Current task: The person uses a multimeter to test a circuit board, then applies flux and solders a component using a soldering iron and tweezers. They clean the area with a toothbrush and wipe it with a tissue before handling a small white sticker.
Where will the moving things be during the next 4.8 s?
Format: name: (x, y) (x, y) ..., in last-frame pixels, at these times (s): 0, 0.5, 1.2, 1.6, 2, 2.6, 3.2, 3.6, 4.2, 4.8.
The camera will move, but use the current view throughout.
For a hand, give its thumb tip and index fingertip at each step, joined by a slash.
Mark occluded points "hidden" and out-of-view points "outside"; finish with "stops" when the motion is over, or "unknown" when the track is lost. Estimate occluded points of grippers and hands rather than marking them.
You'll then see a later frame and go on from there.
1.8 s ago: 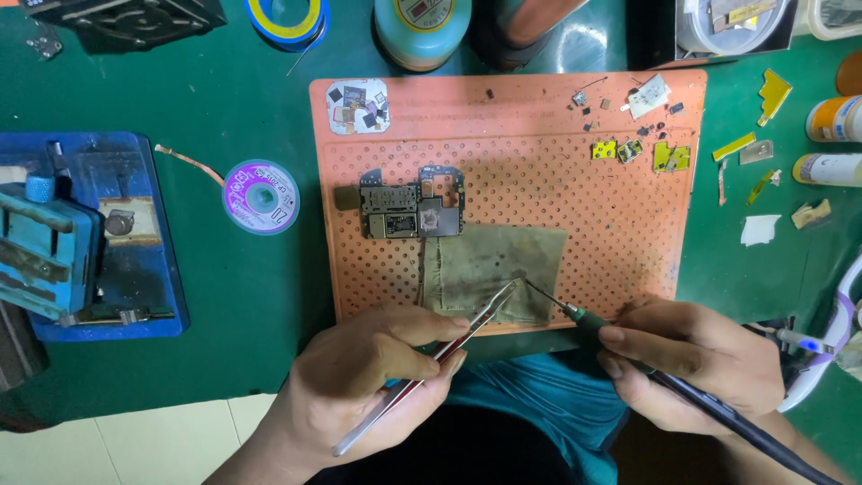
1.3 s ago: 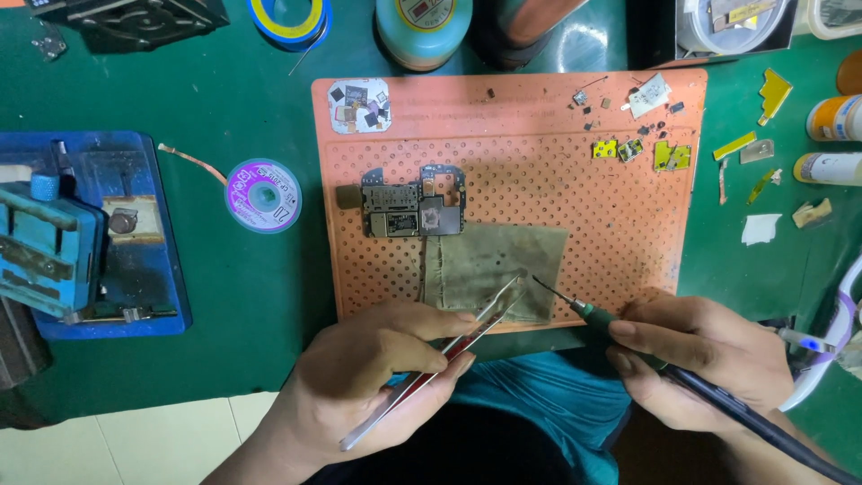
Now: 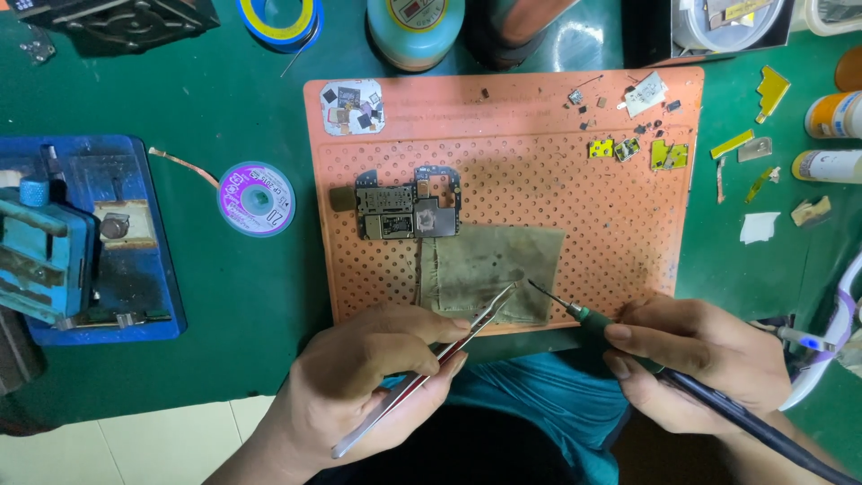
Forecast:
soldering iron with green grip: (663, 370) (645, 374) stops
right hand: (614, 348)/(616, 333) (602, 362)/(603, 335) (603, 361)/(602, 334) (608, 371)/(599, 341) (600, 367)/(599, 337) (599, 359)/(603, 334) (601, 360)/(605, 336) (604, 362)/(605, 338) (595, 368)/(598, 341) (601, 368)/(601, 339)

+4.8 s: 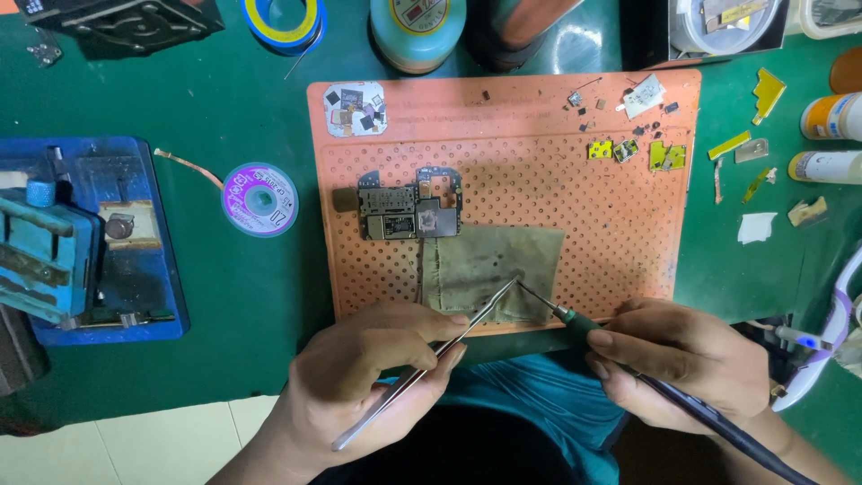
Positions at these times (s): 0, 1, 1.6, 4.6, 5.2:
metal tweezers: (424, 365) (415, 378) (427, 381) (391, 419) (412, 408)
soldering iron with green grip: (644, 375) (715, 403) (663, 449) hidden hidden
left hand: (472, 359)/(430, 362) (449, 374)/(420, 377) (459, 367)/(444, 361) (439, 403)/(396, 394) (439, 401)/(400, 397)
right hand: (600, 366)/(601, 337) (664, 365)/(667, 342) (590, 362)/(595, 337) unknown

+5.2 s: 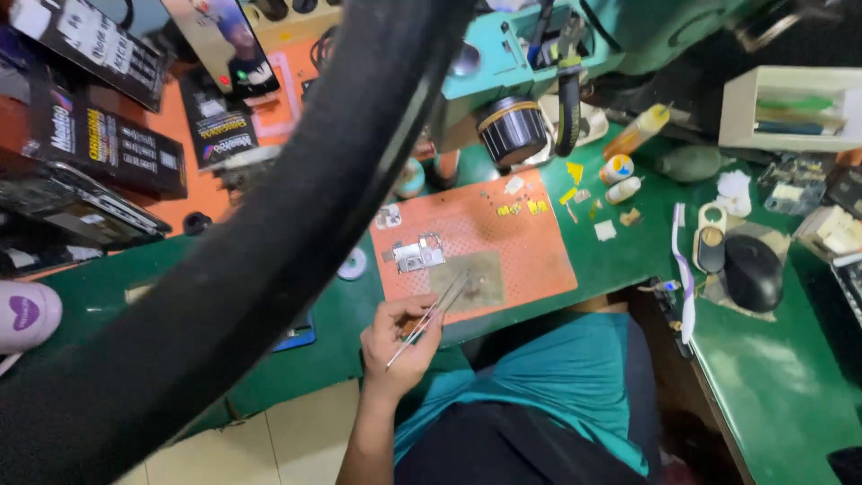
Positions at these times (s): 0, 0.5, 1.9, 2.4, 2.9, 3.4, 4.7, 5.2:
purple and white toothbrush: (684, 272) (684, 272) hidden (558, 292) (527, 305) (536, 297) (522, 307) (651, 271)
crumpled white tissue: (734, 193) (734, 193) hidden (532, 293) (508, 281) (490, 281) (500, 201) hidden
left hand: (438, 319)/(418, 313) (448, 315)/(423, 311) (449, 307)/(428, 306) (451, 312)/(432, 300) (450, 312)/(434, 296) (449, 313)/(432, 296) (451, 315)/(436, 295) (449, 313)/(430, 301)

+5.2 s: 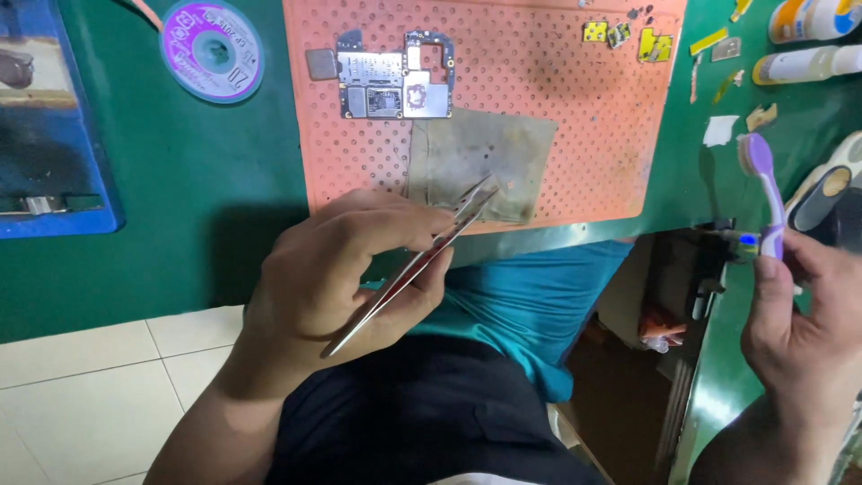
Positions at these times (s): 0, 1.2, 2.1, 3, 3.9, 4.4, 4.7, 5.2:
purple and white toothbrush: (773, 236) (744, 172) stops
left hand: (453, 253)/(429, 235) (453, 251)/(422, 245) (453, 253)/(418, 243) (443, 240)/(417, 218) (446, 246)/(424, 220) (444, 239)/(427, 218) (444, 241)/(427, 229) (442, 247)/(426, 228)
right hand: (769, 259)/(775, 232) (585, 175)/(595, 170) (706, 212)/(679, 198) (610, 177)/(665, 150) (569, 198)/(560, 186) (550, 216)/(537, 190) (549, 219)/(534, 199) (566, 239)/(556, 224)

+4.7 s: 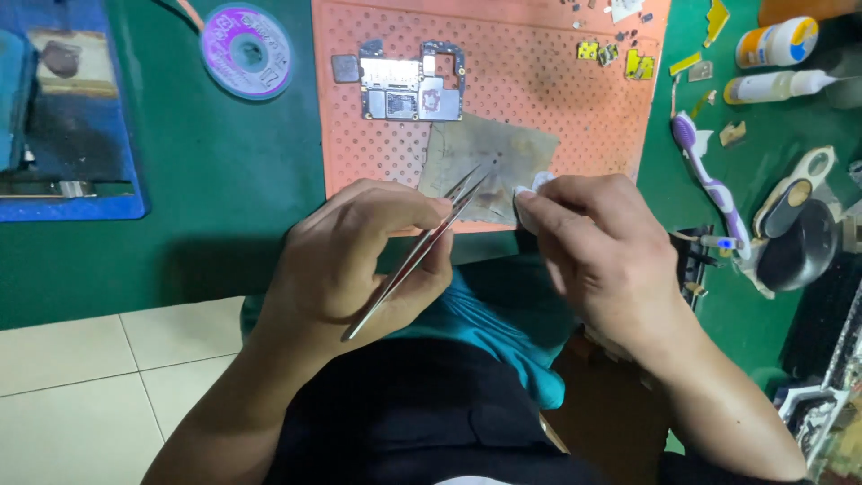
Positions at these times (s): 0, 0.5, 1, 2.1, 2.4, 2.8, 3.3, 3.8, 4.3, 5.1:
metal tweezers: (418, 252) (421, 251) (421, 252) (417, 256) (414, 255) (414, 260) (430, 298) (622, 334) (693, 314) (694, 304)
left hand: (446, 235)/(433, 220) (444, 241)/(433, 218) (446, 238)/(434, 218) (448, 239)/(433, 220) (446, 240)/(434, 222) (448, 247)/(439, 234) (482, 294)/(479, 291) (555, 293)/(548, 266) (483, 198)/(505, 202) (507, 210)/(536, 180)
right hand: (540, 218)/(527, 199) (555, 237)/(547, 222) (569, 208)/(545, 183) (564, 224)/(549, 205) (564, 235)/(553, 216) (629, 214)/(625, 201) (782, 193)/(828, 162) (621, 304)/(629, 285) (629, 283)/(652, 278) (619, 286)/(647, 274)

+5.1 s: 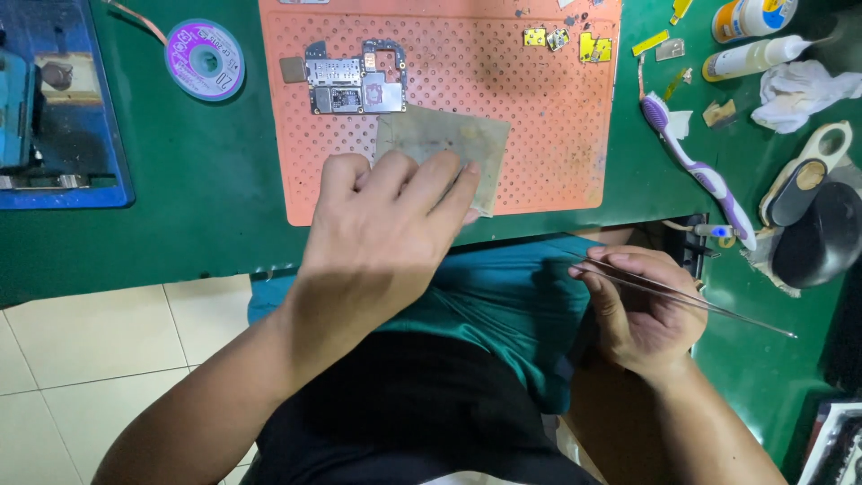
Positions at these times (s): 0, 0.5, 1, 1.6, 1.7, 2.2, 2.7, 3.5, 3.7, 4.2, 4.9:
metal tweezers: (680, 296) (740, 302) (785, 177) (713, 139) stops
tiny square chip: hidden hidden hidden (627, 278) (676, 313) (705, 350) (726, 375) stops
left hand: (438, 189)/(464, 158) (458, 194)/(468, 179) (474, 182)/(457, 189) (661, 301)/(664, 269) (713, 332)/(722, 304) (785, 380)/(824, 401) (777, 376)/(820, 379) (775, 393)/(784, 393) (768, 392)/(774, 392) (764, 395)/(770, 393) (757, 391)/(763, 389)
right hand: (590, 275)/(617, 261) (648, 279)/(687, 262) (763, 226)/(778, 219) (780, 196)/(829, 165) (837, 264)/outside (785, 432)/(781, 424) (780, 431)/(782, 423) outside outside outside outside

